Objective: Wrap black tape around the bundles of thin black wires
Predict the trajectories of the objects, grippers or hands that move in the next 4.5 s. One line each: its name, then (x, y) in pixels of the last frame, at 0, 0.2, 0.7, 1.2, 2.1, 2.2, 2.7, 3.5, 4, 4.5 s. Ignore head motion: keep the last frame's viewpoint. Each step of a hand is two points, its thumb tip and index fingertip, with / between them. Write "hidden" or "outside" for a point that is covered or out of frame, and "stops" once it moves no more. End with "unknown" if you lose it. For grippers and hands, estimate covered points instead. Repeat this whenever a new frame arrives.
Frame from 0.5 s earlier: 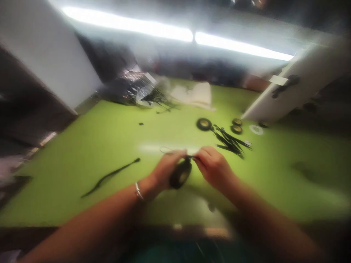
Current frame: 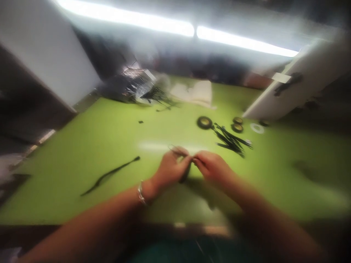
right hand: (194, 160)/(193, 164) (196, 158)/(197, 164) (198, 155)/(195, 157) (193, 159)/(191, 161) (195, 156)/(197, 161) (196, 157)/(198, 161) (197, 158)/(196, 162) (198, 155)/(195, 157) (196, 158)/(197, 162) (198, 156)/(196, 163)

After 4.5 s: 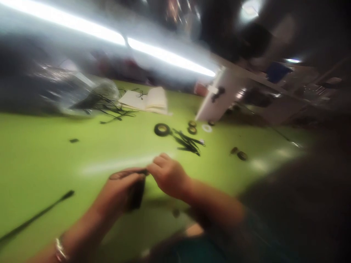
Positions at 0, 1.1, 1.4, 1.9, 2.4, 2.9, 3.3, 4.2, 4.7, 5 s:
left hand: (146, 172)/(146, 169) (147, 171)/(146, 172) (143, 169)/(146, 176) (147, 168)/(147, 172) (148, 174)/(152, 170) (141, 166)/(142, 172) (149, 170)/(146, 170) (142, 165)/(149, 173) unknown
right hand: (154, 168)/(153, 176) (152, 171)/(150, 175) (152, 171)/(146, 175) (150, 172)/(151, 177) (153, 166)/(151, 170) (150, 170)/(144, 169) (151, 170)/(150, 174) (152, 170)/(144, 171) (152, 170)/(151, 173) (155, 166)/(153, 170)

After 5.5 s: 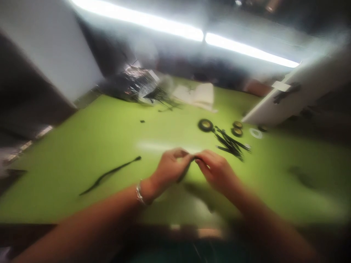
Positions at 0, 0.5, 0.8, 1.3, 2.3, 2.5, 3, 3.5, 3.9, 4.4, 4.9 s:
large black tape roll: (184, 171) (182, 175) (183, 173) (189, 177) hidden hidden (187, 174) (182, 176) (187, 174) (198, 178) (194, 168)
left hand: (195, 154)/(193, 161) (195, 160)/(194, 161) (194, 153)/(191, 161) (199, 161)/(196, 160) unknown
right hand: (197, 160)/(194, 159) (201, 158)/(198, 160) (201, 157)/(195, 158) (199, 159)/(196, 161) (198, 160)/(194, 160) (199, 160)/(194, 161) (202, 158)/(198, 160) (200, 160)/(194, 162) (197, 160)/(194, 162) (203, 161)/(204, 165) (201, 161)/(200, 163)

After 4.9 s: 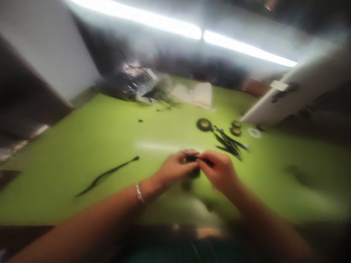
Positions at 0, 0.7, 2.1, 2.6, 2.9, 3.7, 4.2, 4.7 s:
large black tape roll: (192, 168) (181, 171) (183, 175) (180, 174) (184, 174) (178, 176) (182, 174) (186, 172)
folded black wire bundle: (197, 157) (194, 158) (194, 157) (192, 158) (194, 159) (190, 159) (192, 162) (194, 156)
left hand: (199, 164)/(198, 151) (191, 162)/(196, 165) (195, 159)/(194, 162) (193, 156)/(189, 163) (195, 159)/(194, 162) (191, 154)/(190, 163) stops
right hand: (200, 160)/(198, 163) (199, 160)/(195, 163) (200, 158)/(194, 156) (197, 160)/(191, 159) (196, 161)/(192, 163) (195, 159)/(191, 158) (194, 161)/(187, 163) (197, 157)/(194, 160)

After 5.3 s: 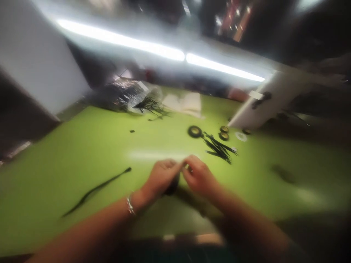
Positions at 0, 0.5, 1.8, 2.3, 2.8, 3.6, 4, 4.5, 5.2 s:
large black tape roll: (173, 183) (177, 184) hidden hidden (170, 194) (182, 176) (165, 189) (170, 192) (170, 192)
folded black wire bundle: (183, 165) (185, 165) hidden hidden hidden (191, 154) (187, 157) (186, 161) (197, 154)
left hand: (184, 162)/(180, 174) (187, 170)/(186, 172) (204, 227)/(204, 225) unknown
right hand: (185, 168)/(184, 172) (188, 166)/(187, 170) (202, 211)/(207, 217) unknown

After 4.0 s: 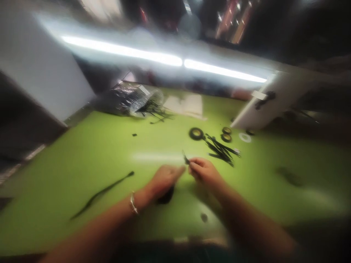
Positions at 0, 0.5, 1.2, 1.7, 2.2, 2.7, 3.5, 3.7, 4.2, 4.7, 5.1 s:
large black tape roll: (166, 193) (171, 196) (171, 196) (171, 196) (171, 196) (171, 196) (171, 196) (171, 196) (171, 196) (171, 196) (182, 172)
folded black wire bundle: (187, 161) (186, 164) (197, 157) (211, 146) hidden hidden hidden hidden hidden hidden hidden
loose bunch of thin black wires: (150, 108) (150, 108) (150, 108) (156, 106) (145, 116) (168, 133) (154, 137) stops
single thin black wire: hidden hidden hidden hidden hidden hidden hidden (175, 141) (149, 130) (165, 146) (174, 150)
left hand: (184, 166)/(175, 183) (185, 166)/(187, 171) (169, 148)/(170, 152) (160, 111)/(157, 107) (138, 114)/(134, 113) (156, 136)/(158, 134) (182, 141)/(183, 144) (175, 144)/(176, 146) (147, 120)/(146, 120) (167, 141)/(164, 144) (178, 153)/(175, 155)
right hand: (189, 164)/(187, 163) (184, 169)/(180, 163) (200, 162)/(195, 152) (212, 152)/(209, 146) (208, 158)/(202, 156) (202, 162)/(197, 161) (200, 160)/(197, 161) (201, 161)/(200, 166) (201, 161)/(198, 162) (179, 202)/(177, 195) (186, 174)/(186, 174)

